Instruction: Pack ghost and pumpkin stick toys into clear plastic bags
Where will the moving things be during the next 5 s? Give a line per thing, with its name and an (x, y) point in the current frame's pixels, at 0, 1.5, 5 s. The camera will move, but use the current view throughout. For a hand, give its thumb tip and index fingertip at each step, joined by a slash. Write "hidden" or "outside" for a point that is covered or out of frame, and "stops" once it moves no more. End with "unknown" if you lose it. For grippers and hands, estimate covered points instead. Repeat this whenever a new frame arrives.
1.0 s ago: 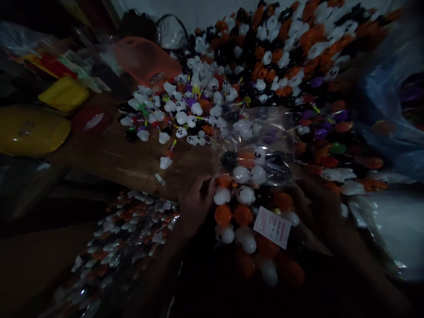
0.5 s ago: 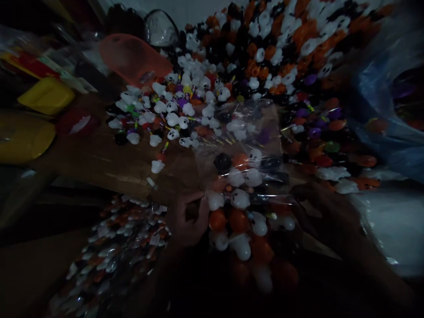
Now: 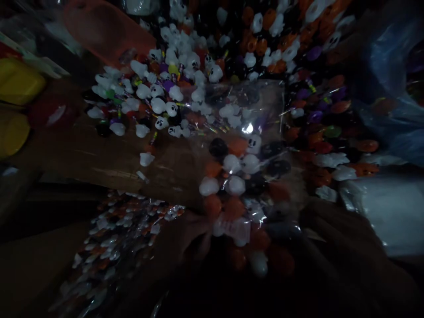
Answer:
clear plastic bag of stick toys: (244, 185) (239, 185) (255, 187)
left hand: (206, 227)/(214, 224) (215, 207)/(215, 202) (236, 179)/(241, 171)
right hand: (308, 237)/(301, 236) (251, 239)/(246, 235) unknown

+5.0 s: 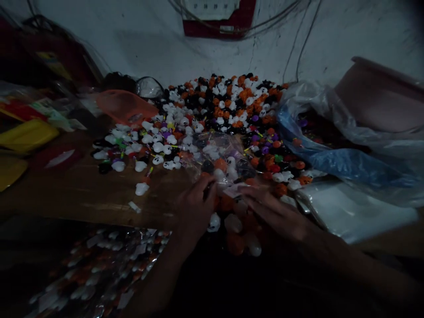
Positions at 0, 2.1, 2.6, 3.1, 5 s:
clear plastic bag of stick toys: (229, 190) (232, 191) (235, 210) (225, 210) (204, 170)
left hand: (216, 186)/(218, 180) (204, 221)/(197, 206) (191, 228)/(199, 228) (188, 234)/(188, 229) unknown

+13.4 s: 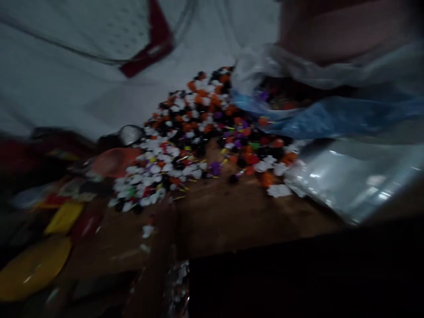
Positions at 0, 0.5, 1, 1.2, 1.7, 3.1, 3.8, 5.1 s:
black plastic grid tray: hidden hidden (124, 286) (153, 250) (184, 230) (186, 224) stops
white skull-face stick toy: hidden (158, 207) (158, 207) (158, 207) (158, 207) (158, 207) (150, 213) (164, 223)
white ribbed-head stick toy: hidden hidden hidden hidden (173, 205) (186, 195) (162, 204) (173, 221)

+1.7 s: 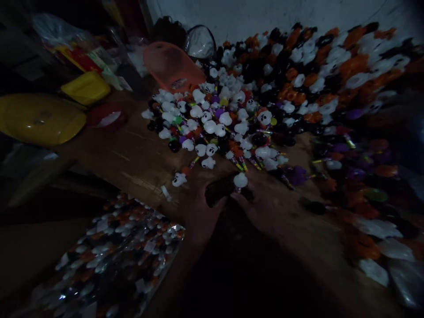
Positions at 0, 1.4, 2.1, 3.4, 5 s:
white skull-face stick toy: (209, 163) (209, 163) (211, 170) (225, 198) hidden
white ribbed-head stick toy: (240, 182) (258, 182) (236, 176) (233, 200) (282, 211)
left hand: (221, 196)/(209, 182) (200, 198)/(206, 187) (210, 166)/(216, 160) (229, 183)/(228, 193) unknown
right hand: (235, 191)/(236, 189) (266, 191)/(260, 177) (244, 182)/(239, 175) (239, 206)/(237, 201) (294, 223)/(287, 211)

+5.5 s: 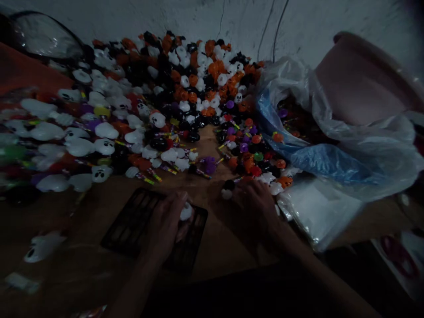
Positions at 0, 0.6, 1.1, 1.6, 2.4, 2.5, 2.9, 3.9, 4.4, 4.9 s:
black plastic grid tray: (152, 230) (152, 230) (152, 230) (152, 230) (159, 233) (159, 234) (164, 228) (163, 230) (148, 241) (148, 241)
white skull-face stick toy: (186, 212) (171, 215) (179, 218) (165, 221) (141, 226) (143, 222) (104, 223) (98, 253) (103, 245) (109, 243)
left hand: (186, 193)/(191, 205) (162, 194)/(179, 205) (173, 206)/(184, 216) (162, 205)/(171, 212) (104, 256)/(102, 241) (105, 256)/(100, 242) (115, 254)/(101, 245) (105, 256)/(108, 247) (103, 251)/(90, 245) (105, 251)/(106, 243)
right hand: (235, 197)/(232, 187) (200, 212)/(190, 204) (200, 227)/(190, 224) (188, 225)/(180, 217) (136, 241)/(137, 229) (131, 241)/(135, 229) (90, 256)/(99, 246) (90, 265)/(91, 267) (144, 184)/(142, 183) (147, 175)/(151, 179)

